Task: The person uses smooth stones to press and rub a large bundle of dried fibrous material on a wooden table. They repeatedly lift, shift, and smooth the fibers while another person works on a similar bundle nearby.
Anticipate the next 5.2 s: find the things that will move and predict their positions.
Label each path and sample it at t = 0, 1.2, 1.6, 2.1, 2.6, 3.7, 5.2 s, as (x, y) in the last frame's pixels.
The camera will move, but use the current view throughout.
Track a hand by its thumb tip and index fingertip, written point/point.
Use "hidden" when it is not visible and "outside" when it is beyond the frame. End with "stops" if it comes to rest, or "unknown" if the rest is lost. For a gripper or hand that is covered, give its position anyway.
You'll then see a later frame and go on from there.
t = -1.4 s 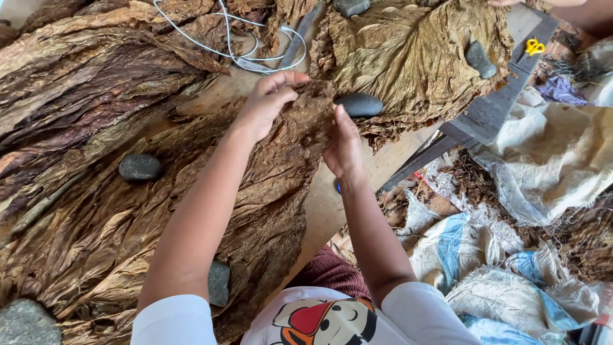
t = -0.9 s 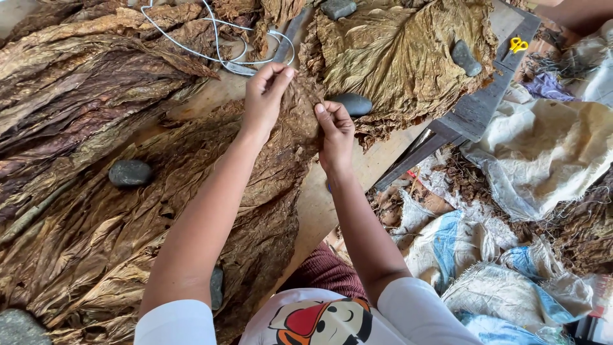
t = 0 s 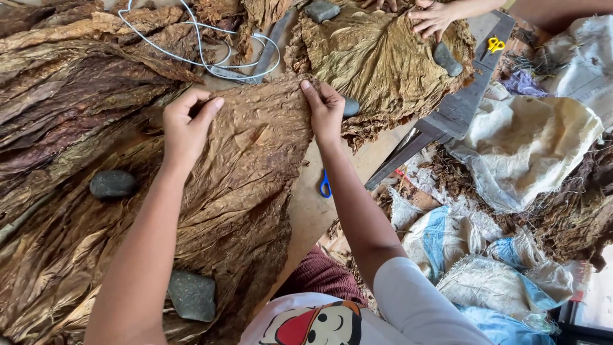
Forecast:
green speckled oval stone: hidden (267, 112) (292, 96) (239, 161) (247, 139) (245, 118) (262, 130)
dark rounded stone: (113, 185) (113, 185) (113, 185) (113, 185) (113, 185) (113, 185) (92, 170)
broad brown dried tobacco leaf: (220, 196) (200, 230) (207, 221) (214, 221) (216, 217) (207, 218) (158, 251)
left hand: (225, 103)/(221, 104) (270, 165)/(274, 156) (247, 111)/(248, 109) (263, 121)/(251, 128) (275, 107)/(275, 101) (230, 119)/(227, 116) (99, 235)/(101, 226)
right hand: (304, 85)/(304, 97) (262, 120)/(264, 101) (286, 111)/(285, 79) (244, 182)/(238, 146) (251, 152)/(248, 129) (252, 127)/(252, 103) (91, 189)/(80, 162)

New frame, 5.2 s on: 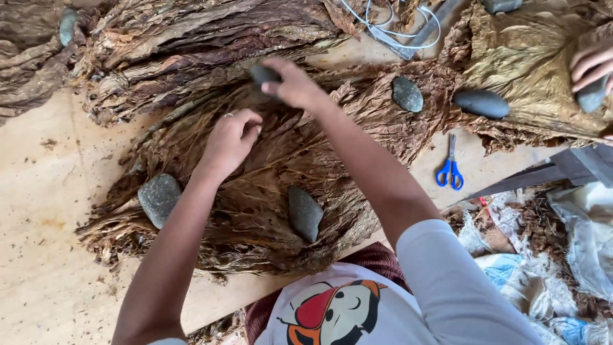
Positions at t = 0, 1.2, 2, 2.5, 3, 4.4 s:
dark rounded stone: (265, 77) (310, 104) (345, 91) (315, 73) (280, 102) (276, 98)
broad brown dried tobacco leaf: (292, 163) (282, 160) (288, 155) (280, 163) (273, 162) (285, 145)
left hand: (258, 130)/(262, 123) (248, 79)/(241, 72) (224, 64)/(236, 65) (212, 71)/(208, 74) (207, 98)/(196, 91) (166, 128)/(147, 110)
right hand: (260, 91)/(259, 66) (312, 123)/(313, 90) (347, 107)/(348, 78) (314, 86)/(318, 58) (281, 114)/(277, 90) (271, 104)/(283, 68)

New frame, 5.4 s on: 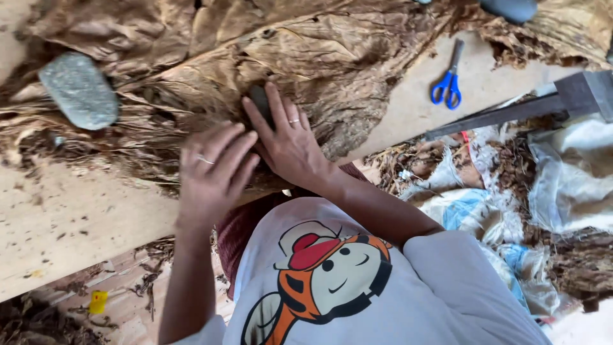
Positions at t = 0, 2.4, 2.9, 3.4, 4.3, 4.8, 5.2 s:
angular dark gray stone: (261, 103) (364, 78) (362, 75) (356, 78) (302, 99) stops
large light gray speckled stone: (80, 90) (80, 90) (80, 90) (80, 90) (80, 90) (69, 99) outside
right hand: (252, 139)/(245, 101) (346, 103)/(362, 63) (344, 102)/(358, 60) (336, 107)/(354, 59) (221, 113)/(181, 75) (108, 136)/(21, 69) outside

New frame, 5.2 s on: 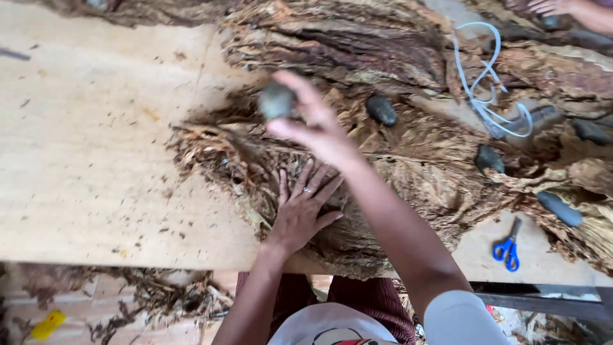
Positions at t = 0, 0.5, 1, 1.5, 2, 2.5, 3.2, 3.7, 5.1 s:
large light gray speckled stone: (276, 102) (313, 155) (317, 150) (300, 144) (269, 149) (299, 143) stops
left hand: (341, 210)/(342, 175) (270, 107)/(246, 91) (301, 115)/(283, 90) (266, 127)/(268, 118) (259, 115)/(262, 90) (349, 226)/(359, 179) (362, 126)/(336, 104) (376, 98)/(340, 85) (309, 86)/(318, 90)
right hand: (267, 126)/(274, 70) (295, 183)/(311, 131) (304, 166)/(316, 124) (285, 166)/(299, 114) (247, 173)/(261, 126) (363, 224)/(381, 187) (372, 222)/(397, 189) (374, 250)/(386, 216) (375, 247)/(384, 216)

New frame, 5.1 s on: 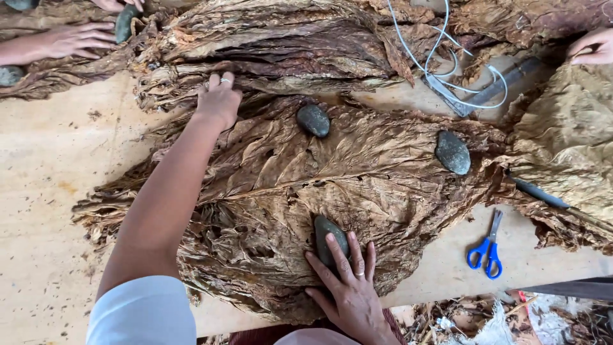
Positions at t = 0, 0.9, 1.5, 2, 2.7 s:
long crumpled tan tobacco leaf: hidden (276, 83) (309, 67) (327, 38) (300, 72)
left hand: (221, 116)/(234, 116) (251, 87)/(260, 87) (293, 54)/(285, 58) (308, 17)/(297, 22) (291, 46)/(284, 58)
right hand: (306, 289)/(308, 254) (309, 285)/(311, 251) (311, 286)/(312, 253) (310, 288)/(312, 255) (368, 128)/(383, 93)

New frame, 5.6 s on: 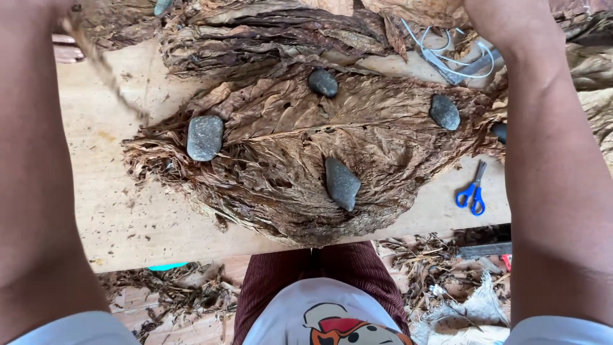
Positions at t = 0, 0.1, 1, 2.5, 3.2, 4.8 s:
long crumpled tan tobacco leaf: hidden (296, 10) (328, 158) (297, 162) (312, 164) (349, 99)

